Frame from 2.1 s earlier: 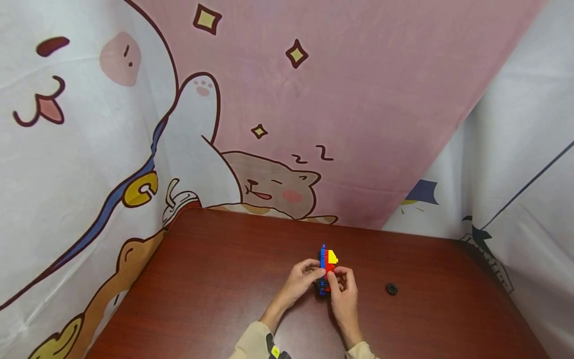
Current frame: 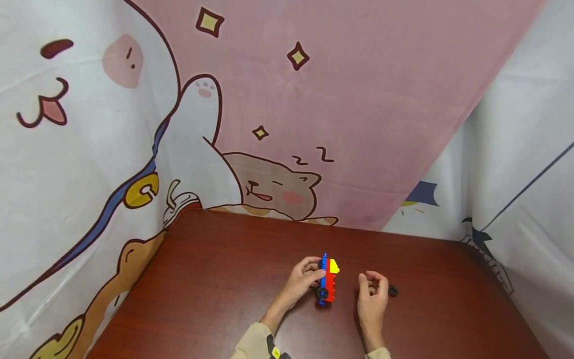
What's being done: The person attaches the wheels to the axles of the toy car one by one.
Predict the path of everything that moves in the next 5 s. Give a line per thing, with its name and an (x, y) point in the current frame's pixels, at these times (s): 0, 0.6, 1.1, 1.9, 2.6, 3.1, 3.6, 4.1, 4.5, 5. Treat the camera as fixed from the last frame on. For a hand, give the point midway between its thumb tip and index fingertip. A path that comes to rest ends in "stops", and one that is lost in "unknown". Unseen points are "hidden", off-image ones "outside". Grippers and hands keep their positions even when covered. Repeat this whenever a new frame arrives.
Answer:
black toy wheel: (393, 291) (393, 291) (394, 290) (375, 277) (348, 271) (340, 268) (332, 268) stops
right hand: (371, 275) (399, 284) (396, 287) (380, 274) (354, 271) (345, 269) (337, 269) stops

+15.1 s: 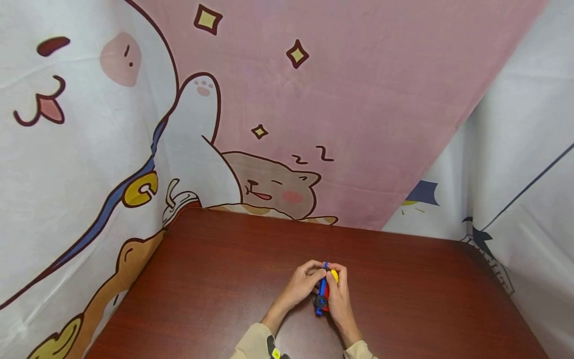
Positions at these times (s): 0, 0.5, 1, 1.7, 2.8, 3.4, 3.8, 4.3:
colorful block toy car: (325, 289) (324, 286) (321, 282) (320, 276) (321, 271) (323, 271) stops
left hand: (333, 271) (331, 268) (326, 264) (321, 259) (322, 264) (324, 266) stops

